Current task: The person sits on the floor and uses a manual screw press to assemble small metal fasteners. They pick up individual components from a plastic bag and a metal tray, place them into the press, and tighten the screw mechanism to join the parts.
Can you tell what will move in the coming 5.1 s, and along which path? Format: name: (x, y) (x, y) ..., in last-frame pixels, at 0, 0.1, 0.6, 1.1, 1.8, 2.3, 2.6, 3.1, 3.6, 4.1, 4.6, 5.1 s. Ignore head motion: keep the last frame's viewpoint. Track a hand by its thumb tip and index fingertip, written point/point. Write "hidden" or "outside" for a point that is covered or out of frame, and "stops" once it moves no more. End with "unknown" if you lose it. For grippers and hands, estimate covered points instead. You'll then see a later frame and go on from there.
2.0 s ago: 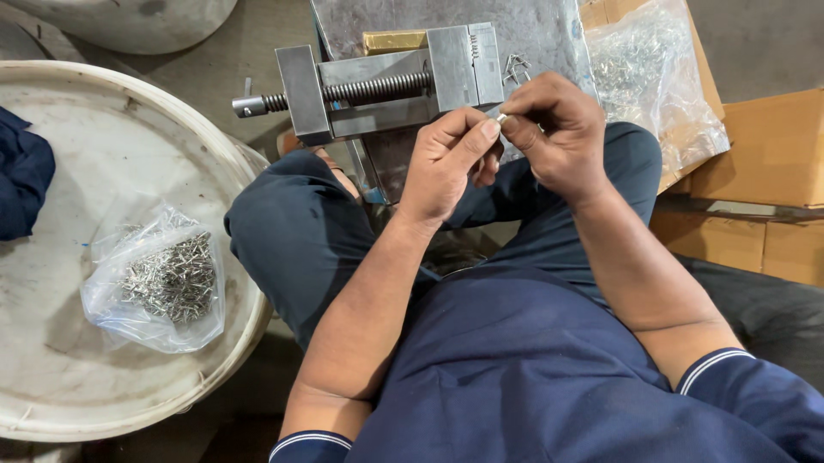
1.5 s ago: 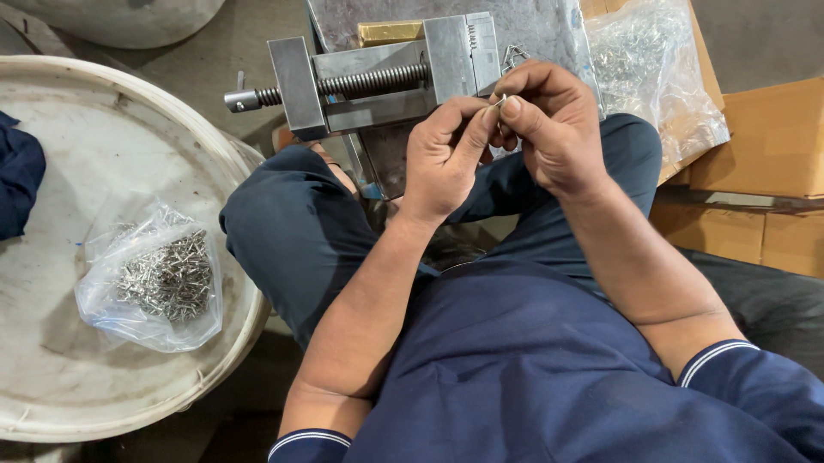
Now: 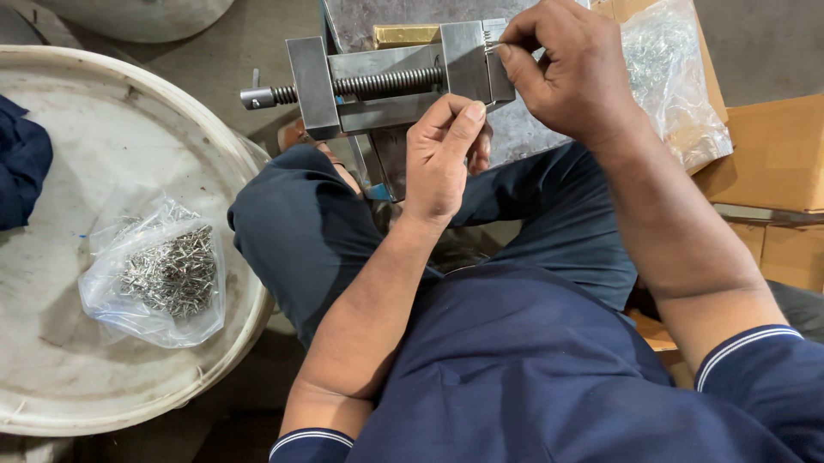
small metal pin: hidden hidden (500, 106) (493, 51) (490, 40) (490, 41) (489, 42) (484, 46) hidden hidden hidden hidden
small metal pin: hidden hidden hidden hidden hidden hidden hidden hidden hidden (564, 113) (550, 165) (564, 161)
left hand: (473, 110)/(482, 126) (473, 110)/(482, 126) (478, 110)/(488, 126) (523, 132)/(509, 142) (525, 134)/(510, 146) (526, 137)/(511, 148) (526, 135)/(509, 147) (517, 133)/(501, 141) (523, 152)/(515, 149) (531, 161)/(521, 157) (544, 155)/(535, 147) (561, 165)/(549, 174)
right hand: (510, 48)/(516, 46) (508, 47)/(514, 47) (518, 75)/(515, 70) (513, 52)/(516, 50) (508, 39)/(512, 40) (507, 41)/(511, 41) (510, 43)/(508, 40) (521, 46)/(513, 31) (576, 107)/(574, 99) (568, 152)/(578, 126) (559, 171)/(565, 165) (570, 169)/(579, 156)

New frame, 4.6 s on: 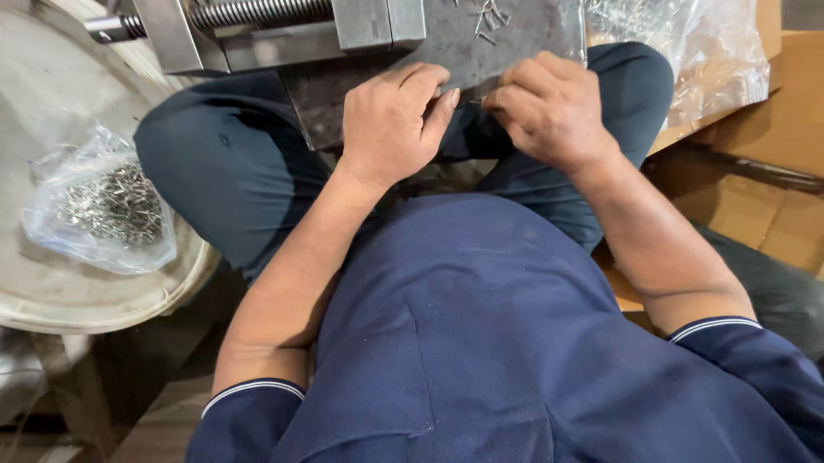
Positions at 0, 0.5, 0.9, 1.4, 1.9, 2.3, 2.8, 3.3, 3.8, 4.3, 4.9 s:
small metal pin: (475, 102) (475, 99) (476, 6) outside hidden hidden hidden hidden hidden hidden hidden
small metal pin: hidden hidden hidden hidden hidden hidden (470, 111) (477, 86) (454, 1) outside hidden
left hand: (456, 91)/(444, 80) (470, 105)/(465, 115) (464, 96)/(471, 115) (474, 102)/(468, 112) (472, 109)/(465, 105) (471, 112)/(465, 108) (465, 101)/(458, 102) (468, 96)/(471, 89) (463, 99)/(463, 97) (471, 102)/(469, 92) (460, 95)/(460, 91)
right hand: (490, 108)/(491, 101) (485, 108)/(492, 92) (491, 6)/(497, 5) outside (502, 48)/(501, 2) (473, 89)/(475, 50) (470, 112)/(476, 120) (492, 83)/(495, 74) outside outside (496, 9)/outside

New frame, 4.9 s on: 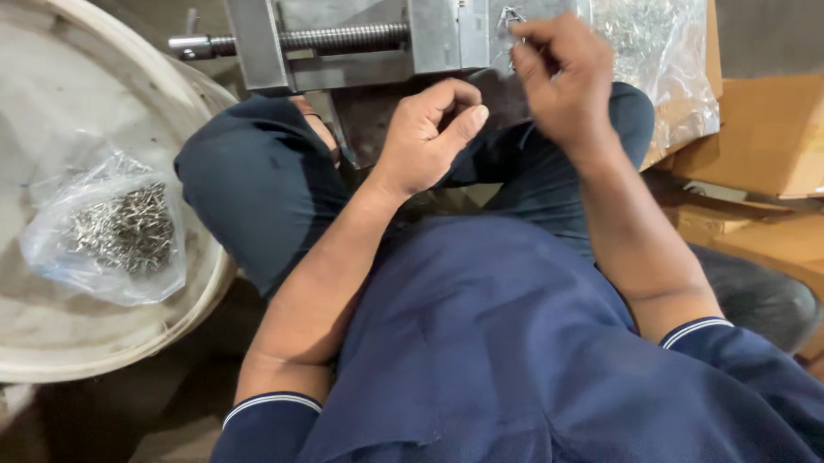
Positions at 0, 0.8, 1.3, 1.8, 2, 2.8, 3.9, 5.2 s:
small metal pin: hidden (489, 75) (491, 103) (493, 100) (483, 33) (462, 12) hidden hidden
small metal pin: hidden hidden hidden hidden hidden hidden (511, 61) (484, 117)
left hand: (481, 118)/(478, 114) (484, 117)/(477, 119) (488, 109)/(493, 106) (482, 111)/(484, 116) (483, 116)/(484, 113) (490, 120)/(485, 113) (477, 118)/(470, 113) (482, 126)/(479, 139)
right hand: (514, 45)/(518, 33) (495, 80)/(502, 76) (506, 99)/(505, 102) (502, 103)/(506, 98) (499, 30)/(508, 21) (519, 17)/(512, 6) (511, 70)/(517, 59) (495, 120)/(495, 111)

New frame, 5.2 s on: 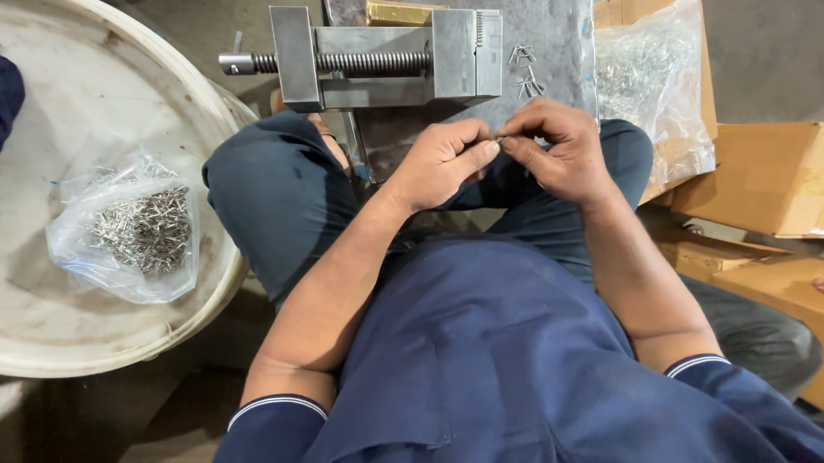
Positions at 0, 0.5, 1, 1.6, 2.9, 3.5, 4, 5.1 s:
small metal pin: (498, 138) (483, 42) (475, 42) hidden hidden hidden hidden hidden
small metal pin: hidden hidden hidden hidden (495, 94) (498, 98) (499, 98) (479, 69)
left hand: (497, 146)/(492, 158) (497, 146)/(492, 138) (500, 150)/(494, 142) (487, 139)/(481, 132) (490, 144)/(483, 137) (489, 141)/(481, 136) (491, 144)/(485, 137) (480, 145)/(482, 147)
right hand: (509, 141)/(509, 133) (504, 46)/(505, 45) (490, 45)/(491, 40) (536, 80)/(538, 69) (494, 106)/(511, 94) (528, 105)/(530, 97) (512, 105)/(518, 102) (491, 67)/(499, 63)

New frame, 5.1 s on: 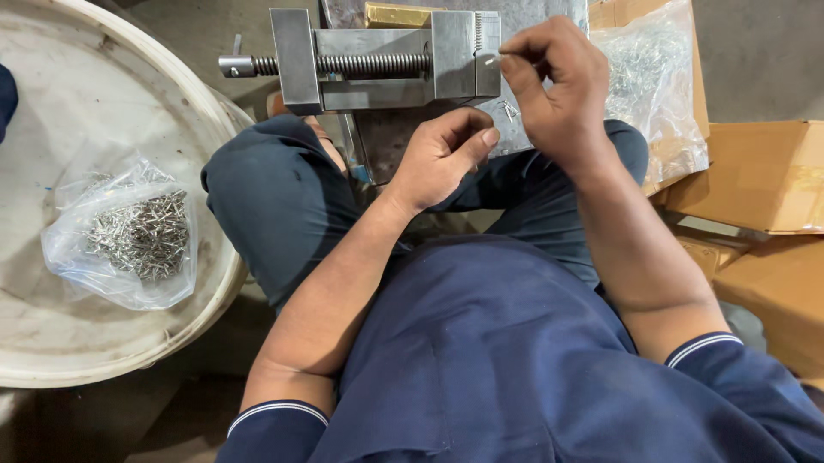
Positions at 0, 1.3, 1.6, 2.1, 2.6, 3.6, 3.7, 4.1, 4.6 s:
small metal pin: hidden (514, 106) (514, 106) (524, 116) (493, 133) (472, 51) (474, 54) (473, 65) hidden
left hand: (494, 136)/(495, 139) (507, 147)/(499, 133) (497, 144)/(489, 134) (498, 144)/(496, 126) (488, 134)/(484, 148) (499, 146)/(493, 138) (499, 146)/(493, 138) (498, 143)/(491, 136) (489, 130)/(486, 124)
right hand: (507, 57)/(515, 53) (526, 56)/(528, 47) (541, 109)/(541, 101) (524, 120)/(529, 117) (497, 136)/(503, 128) (491, 54)/(494, 52) (487, 53)/(495, 54) (493, 67)/(488, 56) (531, 108)/(530, 96)

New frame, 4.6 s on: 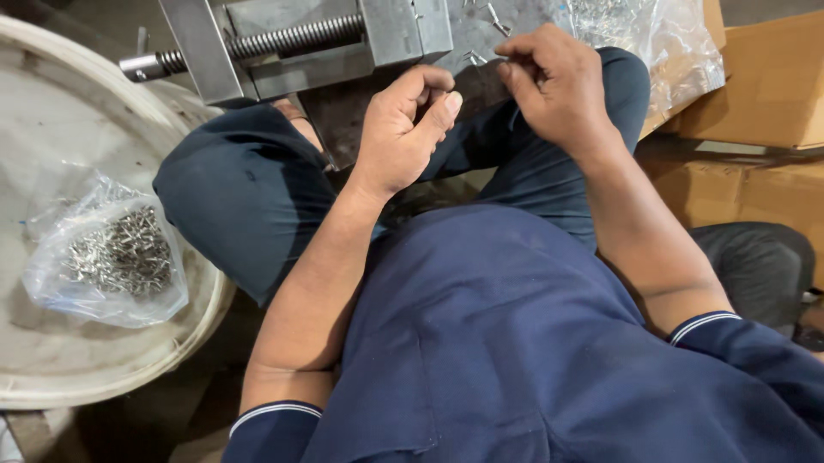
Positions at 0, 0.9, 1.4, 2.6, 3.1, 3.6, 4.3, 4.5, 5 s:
small metal pin: (479, 57) (483, 68) (484, 66) (426, 25) stops
small metal pin: hidden hidden hidden hidden hidden (481, 52) (474, 52) (472, 63) (467, 97)
left hand: (458, 99)/(455, 91) (469, 112)/(462, 105) (472, 113)/(466, 91) (466, 113)/(462, 101) (462, 106)/(457, 97) (464, 108)/(461, 99) (464, 108)/(458, 97) (467, 110)/(458, 97) (462, 109)/(458, 108)
right hand: (507, 67)/(505, 53) (486, 76)/(486, 58) (488, 85)/(502, 73) (442, 29)/(444, 22) (503, 52)/(498, 37) (489, 59)/(490, 44) (485, 58)/(490, 48) (475, 65)/(482, 59) (476, 91)/(480, 85)

